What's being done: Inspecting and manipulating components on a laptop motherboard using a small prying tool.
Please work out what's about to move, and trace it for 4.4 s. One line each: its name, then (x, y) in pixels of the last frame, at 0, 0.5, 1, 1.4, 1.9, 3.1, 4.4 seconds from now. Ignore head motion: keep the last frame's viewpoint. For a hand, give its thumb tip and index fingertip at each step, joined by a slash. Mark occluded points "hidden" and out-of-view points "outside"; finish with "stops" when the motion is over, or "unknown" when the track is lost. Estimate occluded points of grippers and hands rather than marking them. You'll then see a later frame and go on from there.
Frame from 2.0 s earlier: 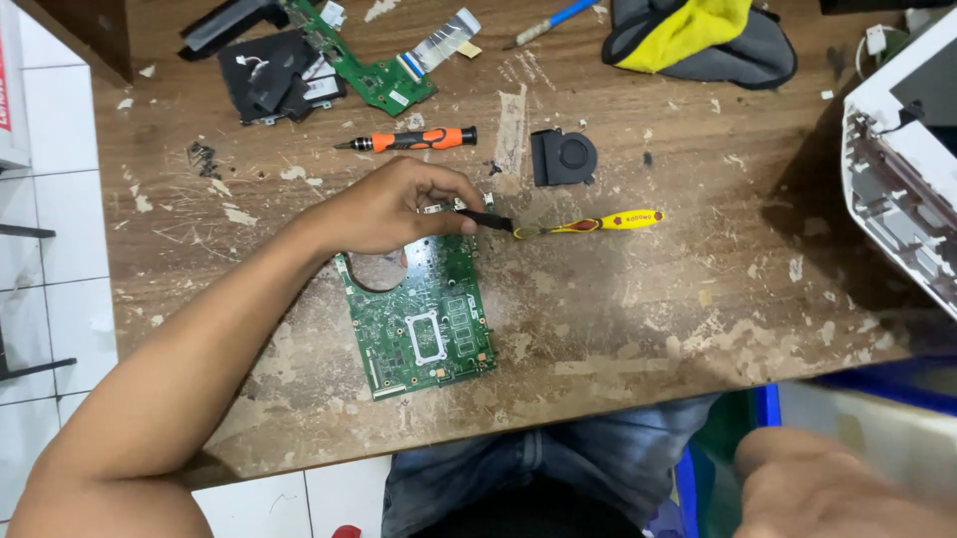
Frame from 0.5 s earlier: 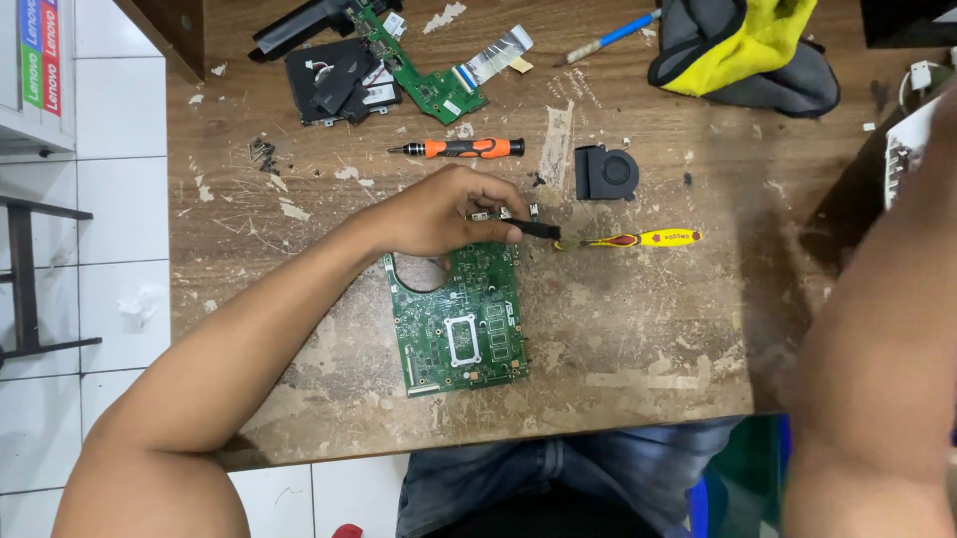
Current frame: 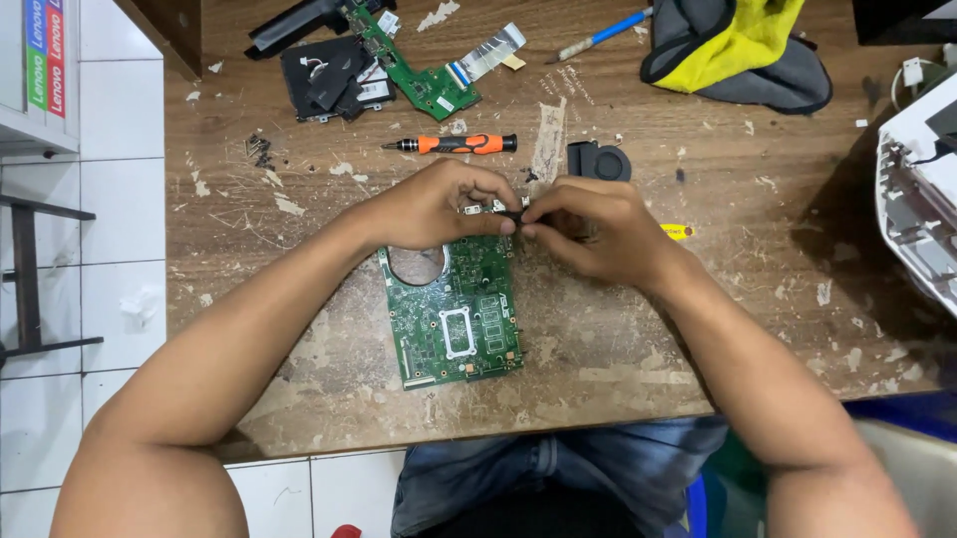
left hand: (519, 229)/(531, 220) (523, 234)/(535, 215) (510, 242)/(514, 197) (505, 244)/(506, 201) (506, 248)/(502, 206) (503, 242)/(495, 208) (505, 240)/(489, 209)
right hand: (524, 226)/(518, 214) (529, 203)/(516, 198) (537, 198)/(526, 202) (544, 196)/(530, 199) (531, 210)/(518, 211) (516, 224)/(510, 225) (531, 205)/(522, 208)

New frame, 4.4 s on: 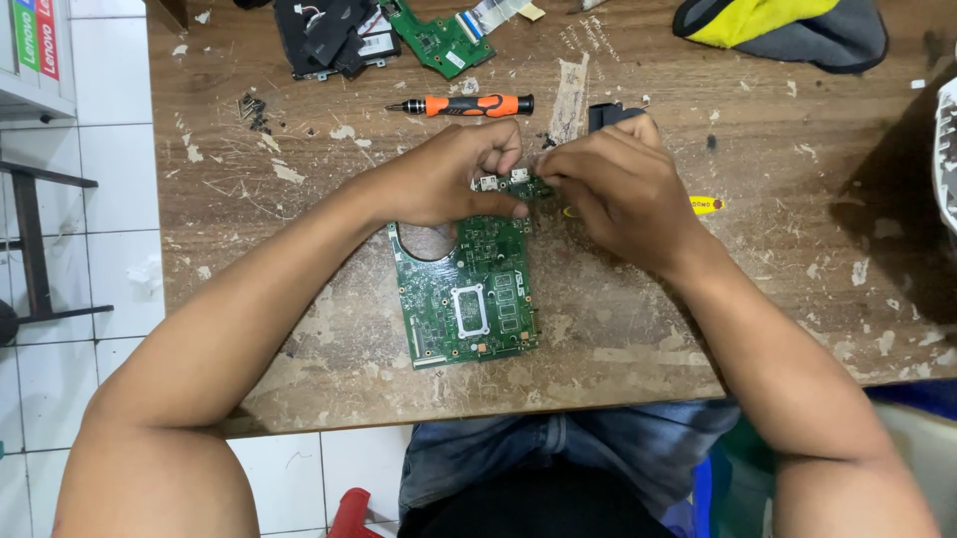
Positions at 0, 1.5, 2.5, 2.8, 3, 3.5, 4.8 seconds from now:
left hand: (520, 212)/(503, 178) (520, 212)/(502, 178) (521, 211)/(499, 181) (520, 213)/(497, 185) (520, 214)/(496, 187) (520, 217)/(486, 195) (487, 210)/(459, 234)
right hand: (550, 173)/(540, 177) (538, 185)/(527, 191) (543, 181)/(532, 185) (555, 161)/(541, 159) (546, 173)/(529, 175) (551, 165)/(535, 164) (540, 177)/(530, 173)

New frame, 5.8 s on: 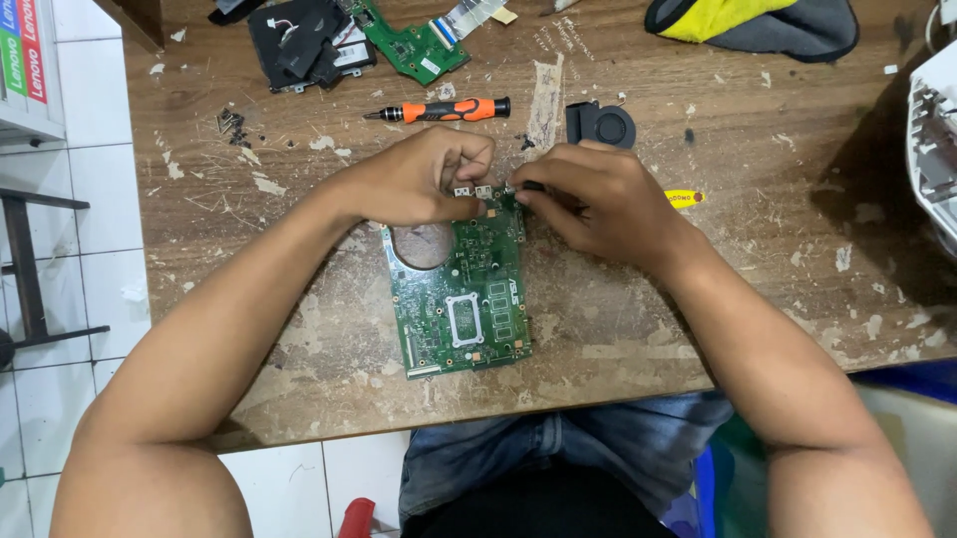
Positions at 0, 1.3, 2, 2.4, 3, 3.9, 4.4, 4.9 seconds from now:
green ASUS laptop motherboard: (462, 285) (468, 273) (469, 267) (462, 267) stops
small black prying tool: (531, 187) (503, 196) hidden hidden hidden hidden hidden hidden
left hand: (471, 207)/(455, 194) (492, 201)/(496, 181) (484, 202)/(510, 176) (485, 190)/(504, 174) (486, 196)/(507, 179) (486, 201)/(509, 182) (487, 201)/(514, 177) (488, 199)/(513, 171)
right hand: (515, 192)/(502, 184) (515, 189)/(507, 192) (512, 188)/(506, 184) (508, 192)/(498, 188) (517, 181)/(512, 176) (516, 189)/(511, 194) (521, 175)/(527, 175) (512, 187)/(517, 185)

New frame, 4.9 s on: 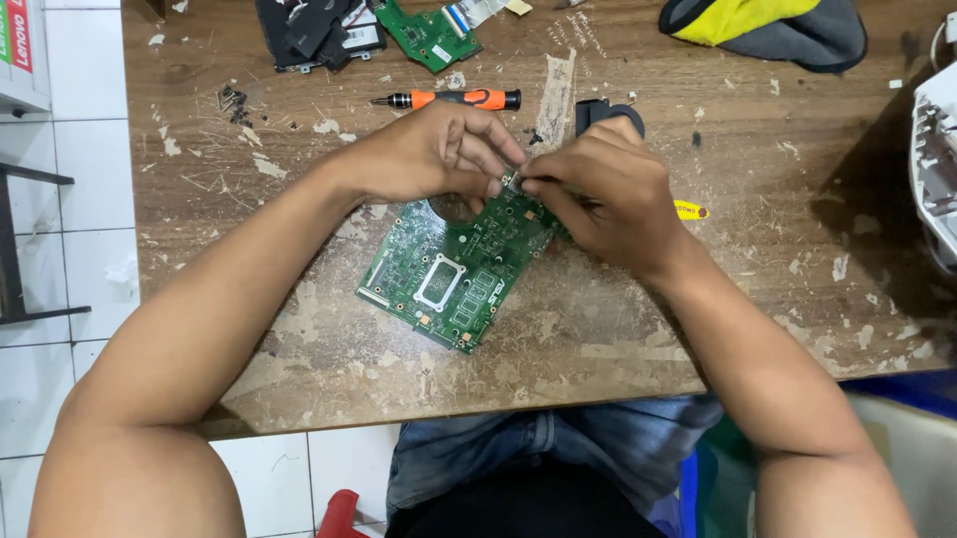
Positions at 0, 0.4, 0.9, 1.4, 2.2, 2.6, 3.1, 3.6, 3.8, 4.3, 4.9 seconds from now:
green ASUS laptop motherboard: (461, 257) (455, 257) (461, 233) (479, 217) (462, 244) stops
small black prying tool: hidden (540, 190) (563, 163) (599, 145) (563, 181) (560, 177) (575, 167) (581, 168) (603, 195) (624, 130) (578, 171)
yellow toothbrush: (686, 211) (686, 211) (686, 211) (686, 211) hidden hidden hidden hidden (595, 206) (606, 128) (706, 178)
black laptop cooling fan: (607, 114) (607, 114) (607, 114) (607, 114) (607, 114) (607, 114) (607, 114) (607, 114) (607, 114) (627, 96) (629, 105)
left hand: (495, 193)/(521, 165) (501, 198)/(517, 161) (477, 159)/(509, 160) (382, 73)/(488, 176) (466, 158)/(484, 198) (469, 149)/(489, 182) (475, 181)/(470, 211) (473, 187)/(466, 209) (471, 187)/(466, 209) (474, 186)/(466, 211) (471, 172)/(466, 211)
right hand: (521, 181)/(527, 179) (514, 198)/(514, 186) (550, 170)/(551, 154) (586, 143)/(593, 118) (548, 188)/(532, 181) (548, 190)/(531, 183) (556, 183)/(542, 171) (570, 187)/(563, 182) (591, 215)/(576, 195) (604, 147)/(615, 131) (541, 186)/(539, 181)

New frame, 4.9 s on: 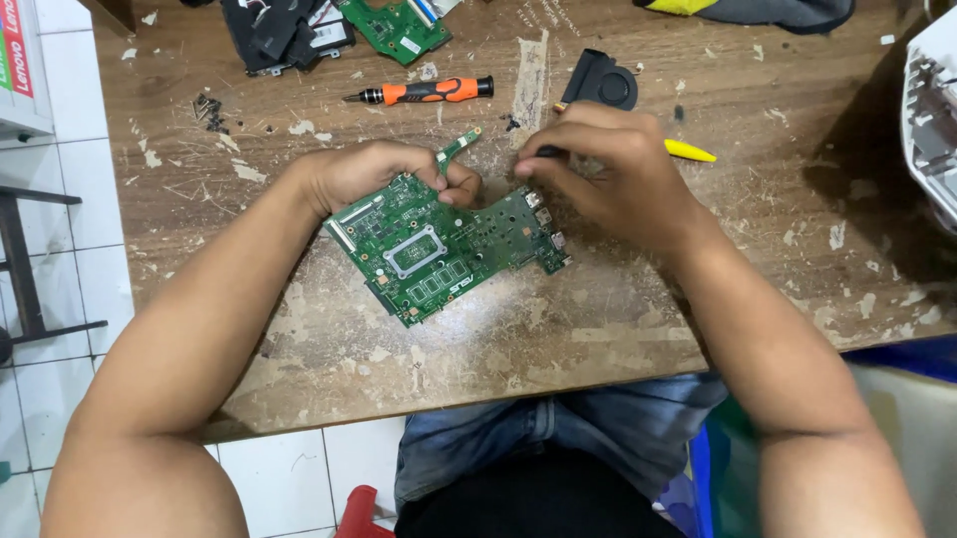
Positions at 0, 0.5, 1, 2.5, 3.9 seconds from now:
green ASUS laptop motherboard: (444, 239) (449, 231) (449, 230) (454, 222) (480, 233)
left hand: (444, 161)/(444, 201) (444, 158)/(443, 197) (446, 152)/(448, 196) (451, 165)/(481, 181) (472, 165)/(449, 133)
right hand: (513, 170)/(510, 166) (517, 152)/(517, 151) (522, 155)/(524, 148) (517, 189)/(515, 189) (527, 162)/(521, 154)

